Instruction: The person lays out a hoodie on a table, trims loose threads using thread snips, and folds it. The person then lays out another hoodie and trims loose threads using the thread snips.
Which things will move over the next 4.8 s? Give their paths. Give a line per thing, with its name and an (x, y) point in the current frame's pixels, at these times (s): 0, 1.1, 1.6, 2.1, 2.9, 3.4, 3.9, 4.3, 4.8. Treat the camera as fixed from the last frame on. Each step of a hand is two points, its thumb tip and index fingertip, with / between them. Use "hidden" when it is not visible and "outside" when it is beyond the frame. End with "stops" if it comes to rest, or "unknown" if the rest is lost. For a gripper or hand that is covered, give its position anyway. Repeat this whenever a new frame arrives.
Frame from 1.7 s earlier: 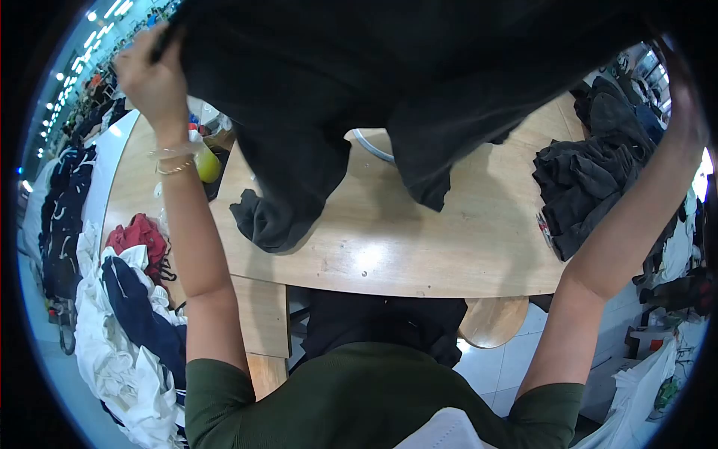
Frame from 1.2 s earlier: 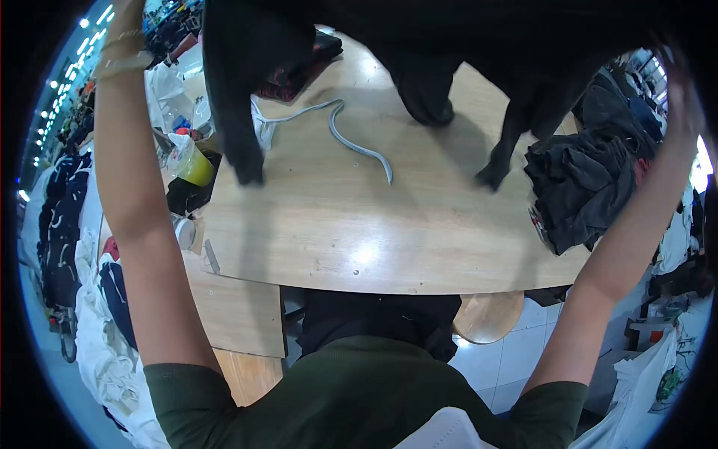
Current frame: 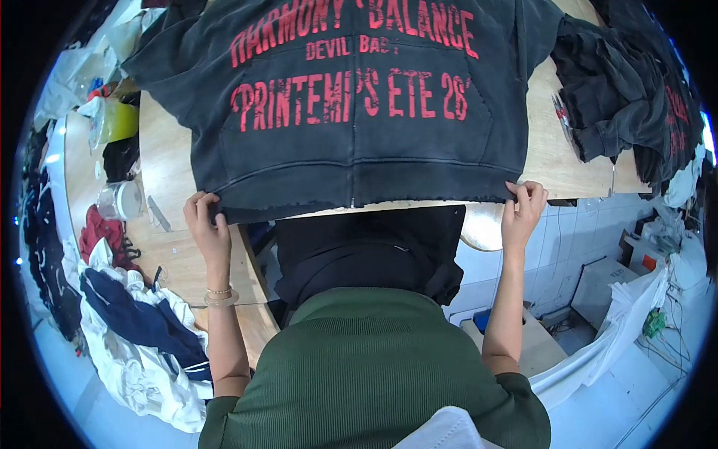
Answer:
red-handled thread snips: (560, 110) (560, 110) (560, 107) (570, 116) (494, 161) (389, 209) (364, 214) (360, 214) (420, 160)
left hand: (216, 216)/(214, 200) (309, 228)/(297, 219) (343, 248)/(343, 249) (343, 212)/(355, 207) (342, 217)/(351, 209) (341, 212)/(351, 208) (342, 214)/(352, 214) (341, 213)/(351, 215) (377, 237)/(377, 228)
right hand: (512, 199)/(510, 186) (555, 156)/(555, 145) (555, 109)/(566, 112) (572, 125)/(568, 127) (501, 144)/(484, 135) (400, 215)/(395, 215) (370, 214)/(373, 218) (367, 213)/(372, 217) (463, 146)/(450, 151)

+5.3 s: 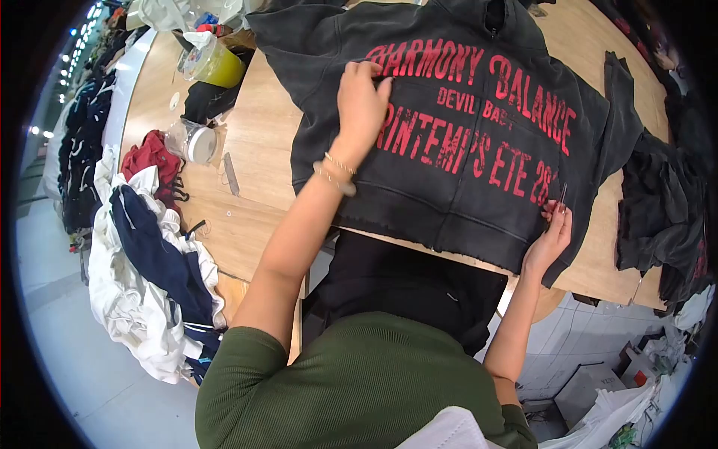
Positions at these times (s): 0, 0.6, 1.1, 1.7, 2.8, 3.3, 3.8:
dark gray hoodie with red lettering: (466, 129) (455, 124) (453, 142) (462, 134) (462, 134) (461, 136) (469, 105)
red-handled thread snips: (560, 202) (449, 85) (407, 73) hidden (603, 231) (564, 271) (610, 189)
left hand: (388, 78)/(381, 72) (380, 62)/(371, 50) (382, 61)/(371, 47) (290, 170)/(295, 154) (338, 171)/(312, 118) (296, 196)/(312, 183) (300, 80)/(301, 74)
right hand: (561, 207)/(551, 203) (449, 87)/(454, 83) (404, 74)/(414, 68) (541, 127)/(544, 123) (596, 225)/(602, 214) (566, 270)/(565, 253) (599, 181)/(596, 186)

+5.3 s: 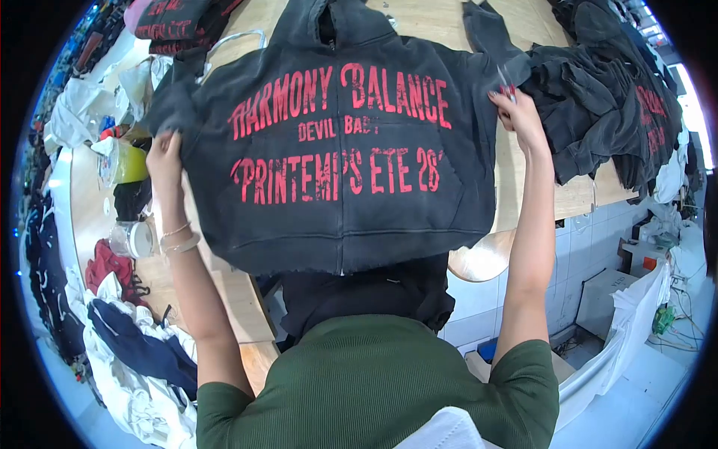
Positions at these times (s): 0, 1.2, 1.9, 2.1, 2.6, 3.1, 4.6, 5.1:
dark gray hoodie with red lettering: (342, 146) (362, 149) (354, 203) (354, 203) (354, 203) (358, 194) (337, 194) (338, 193)
red-handled thread snips: (507, 86) (417, 87) (551, 185) (519, 161) (391, 94) (357, 121) (375, 116) (368, 117)
left hand: (175, 132)/(174, 127) (316, 123)/(287, 120) (182, 277)/(185, 282) (244, 204)/(247, 178) (370, 237)/(362, 186) (369, 233)/(362, 187) (330, 120)/(326, 102) (331, 120)/(329, 106)
right hand: (491, 93)/(499, 103) (395, 100)/(414, 97) (547, 191)/(552, 190) (445, 129)/(432, 131) (375, 103)/(371, 104) (360, 121)/(356, 116) (372, 123)/(386, 116) (371, 122)/(380, 116)

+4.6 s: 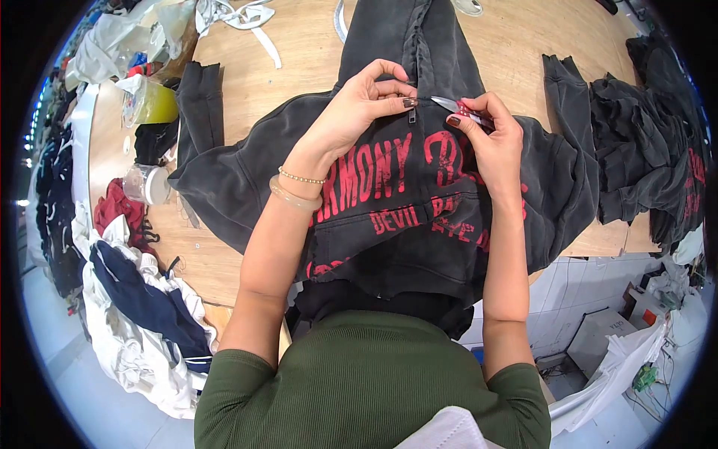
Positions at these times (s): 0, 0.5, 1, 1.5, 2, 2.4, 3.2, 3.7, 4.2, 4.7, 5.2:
dark gray hoodie with red lettering: (409, 191) (411, 190) (410, 186) (417, 186) (415, 188) (416, 187) (393, 194) (389, 200) (388, 212) (381, 202) (368, 198)
red-handled thread snips: (458, 109) (450, 107) (437, 68) (475, 90) (476, 89) (477, 90) (377, 143) (376, 151) (368, 165) (361, 109) (345, 125)
left hand: (409, 100)/(407, 78) (411, 100)/(410, 83) (385, 56)/(372, 48) (370, 100)/(408, 91) (430, 81)/(428, 80) (344, 27)/(346, 27) (369, 49)/(373, 43) (346, 80)/(347, 73) (316, 141)/(314, 135) (315, 125)/(318, 122) unknown
right hand: (453, 116)/(468, 112) (451, 113)/(463, 110) (409, 82)/(444, 72) (459, 97)/(475, 97) (458, 97)/(474, 99) (460, 96)/(474, 96) (375, 151)/(355, 129) (373, 168)/(347, 129) (369, 178)/(353, 171) (365, 120)/(373, 105) (347, 129)/(356, 120)

